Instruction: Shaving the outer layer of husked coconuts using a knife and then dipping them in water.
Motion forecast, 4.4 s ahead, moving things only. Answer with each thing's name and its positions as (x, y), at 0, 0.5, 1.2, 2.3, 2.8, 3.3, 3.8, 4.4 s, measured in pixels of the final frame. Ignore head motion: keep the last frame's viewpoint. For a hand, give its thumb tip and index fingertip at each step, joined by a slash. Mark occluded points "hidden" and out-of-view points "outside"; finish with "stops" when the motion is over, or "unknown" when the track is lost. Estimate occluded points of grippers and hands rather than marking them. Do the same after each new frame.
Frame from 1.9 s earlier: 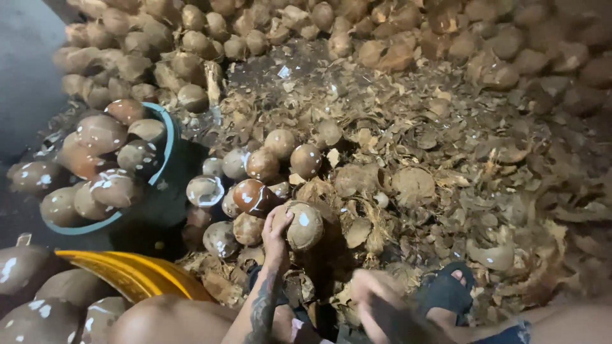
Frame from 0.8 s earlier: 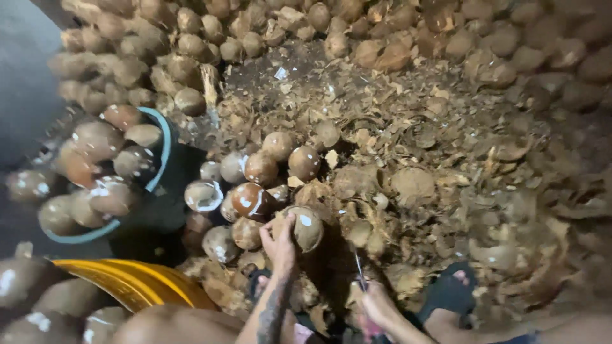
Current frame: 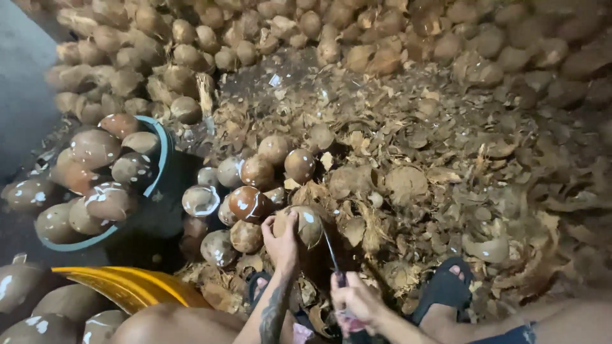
curved knife with dark handle: (333, 256) (413, 221) (341, 251) (343, 243) (334, 251) (469, 289) (345, 230) (345, 241)
left hand: (292, 211)/(278, 215) (279, 212)/(276, 210) (273, 207)/(281, 213) (275, 205)/(279, 213) (275, 207)/(291, 211) (275, 206)/(278, 206) stops
right hand: (336, 301)/(337, 291) (353, 284)/(363, 286) (348, 286)/(350, 291) (349, 282)/(358, 283) (349, 291)/(346, 292) (362, 292)/(369, 298) (349, 284)/(354, 287) (350, 275)/(356, 276)

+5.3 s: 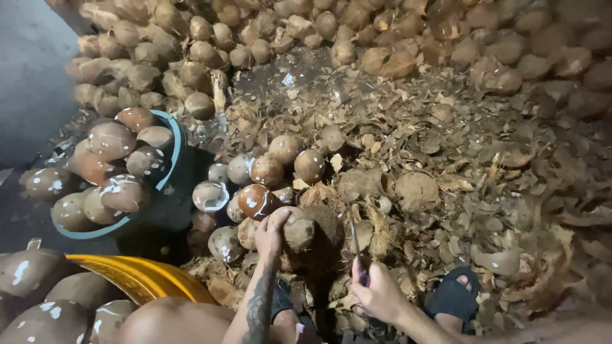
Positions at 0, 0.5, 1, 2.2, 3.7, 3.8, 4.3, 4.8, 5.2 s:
husked coconut with white nicks: (295, 229) (305, 230) (294, 229) (298, 230) (305, 228) (307, 228) (309, 228) (309, 230) (301, 226)
curved knife with dark handle: (356, 246) (395, 325) (363, 242) (332, 254) (454, 284) (417, 318) (338, 260) (332, 257) (332, 259)
left hand: (287, 212)/(281, 212) (295, 219)/(294, 212) (281, 214)/(282, 216) (285, 218)/(288, 216) (291, 214)/(287, 215) (292, 213)/(287, 216) (298, 210)/(296, 207) (292, 210)/(298, 211) (282, 205)/(297, 212)
right hand: (351, 285)/(357, 295) (363, 301)/(358, 304) (365, 282)/(365, 291) (342, 299)/(346, 298) (370, 314)/(381, 315) (359, 299)/(359, 290) (341, 306)/(343, 294) (334, 307)/(342, 308) (349, 294)/(347, 285)

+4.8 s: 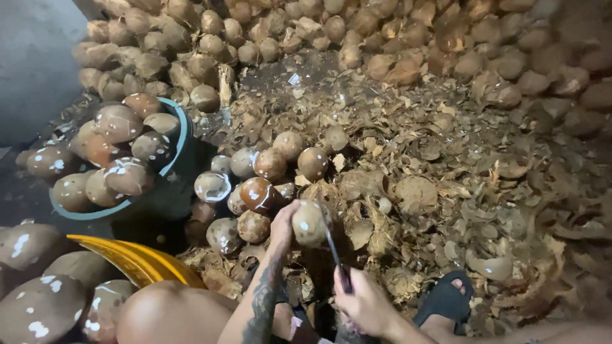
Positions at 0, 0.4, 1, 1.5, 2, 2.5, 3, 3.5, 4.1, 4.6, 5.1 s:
husked coconut with white nicks: (310, 223) (302, 219) (306, 220) (298, 226) (304, 223) (308, 219) (308, 222) (304, 223) (298, 231) stops
curved knife with dark handle: (334, 248) (332, 253) (346, 258) (362, 251) (395, 230) (336, 244) (348, 254) (402, 228) (342, 240) (325, 261) (323, 260)
left hand: (295, 202)/(300, 204) (286, 196)/(299, 206) (295, 197)/(295, 206) (286, 203)/(290, 211) (289, 205)/(281, 218) (294, 206)/(288, 213) (292, 207)/(288, 213) (291, 205)/(294, 203) (288, 210)/(295, 207) stops
right hand: (334, 297)/(341, 298) (347, 287)/(345, 278) (357, 306)/(357, 296) (358, 266)/(359, 264) (367, 282)/(378, 277) (344, 292)/(348, 293) (353, 288)/(350, 291) (387, 278)/(387, 276) (350, 289)/(360, 293) (342, 292)/(345, 294) (358, 296)/(354, 301)

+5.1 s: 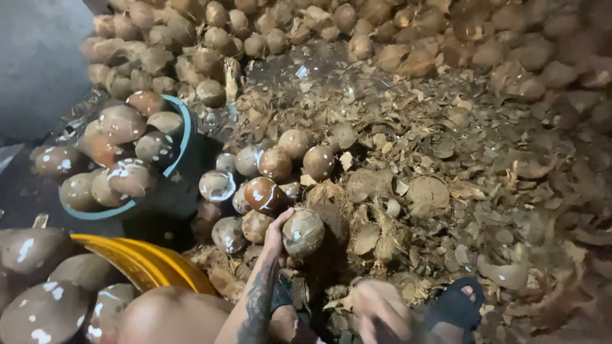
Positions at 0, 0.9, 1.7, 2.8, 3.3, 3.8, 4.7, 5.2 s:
husked coconut with white nicks: (302, 233) (296, 237) (301, 230) (298, 234) (302, 234) (303, 237) (190, 187) outside
curved knife with dark handle: (327, 265) (324, 263) (333, 266) (333, 261) (330, 257) (373, 306) (324, 245) outside
left hand: (292, 210)/(300, 212) (286, 220)/(299, 219) (289, 212)/(290, 208) (286, 219)/(284, 212) (284, 218)/(287, 216) (294, 209)/(303, 222) (128, 197)/(178, 168) outside
right hand: (358, 312)/(355, 314) (333, 307)/(335, 306) (346, 306)/(350, 308) (337, 306)/(341, 303) (339, 300)/(341, 301) (362, 305)/(363, 311) (335, 337)/(345, 324) outside

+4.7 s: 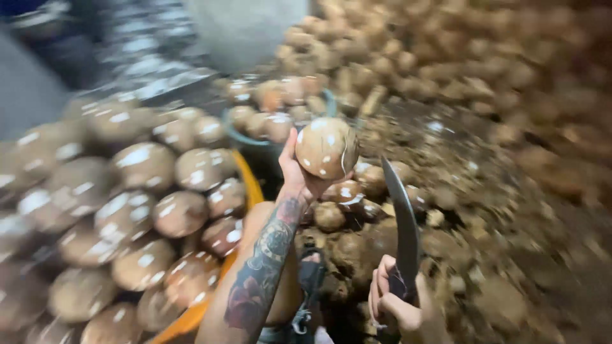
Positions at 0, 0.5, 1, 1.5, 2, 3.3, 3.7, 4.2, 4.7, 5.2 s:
husked coconut with white nicks: (327, 148) outside outside outside outside outside outside outside outside outside
curved knife with dark handle: (405, 234) (194, 324) outside outside outside outside outside stops
left hand: (292, 131)/(328, 132) outside outside outside outside outside outside outside outside outside
right hand: (375, 300)/(388, 297) outside outside outside outside outside stops

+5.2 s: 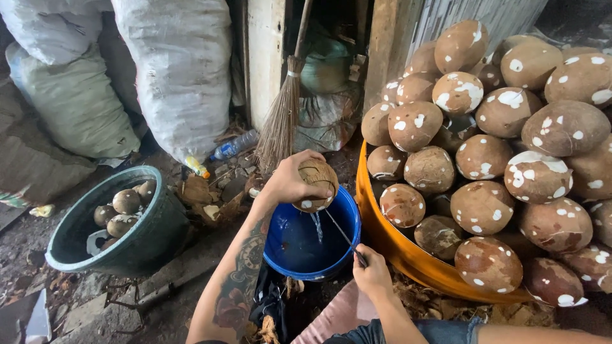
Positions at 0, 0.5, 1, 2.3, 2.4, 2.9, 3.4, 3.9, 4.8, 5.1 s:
husked coconut with white nicks: (314, 184) (313, 185) (299, 197) outside outside outside outside outside outside outside
curved knife with dark handle: (344, 235) (344, 236) (346, 238) outside outside outside outside outside outside outside
left hand: (329, 194)/(324, 163) (329, 196)/(323, 162) (311, 190)/(301, 178) outside outside outside outside outside outside outside
right hand: (357, 256)/(360, 265) (357, 257)/(362, 265) (356, 275)/(352, 277) outside outside outside outside outside outside outside

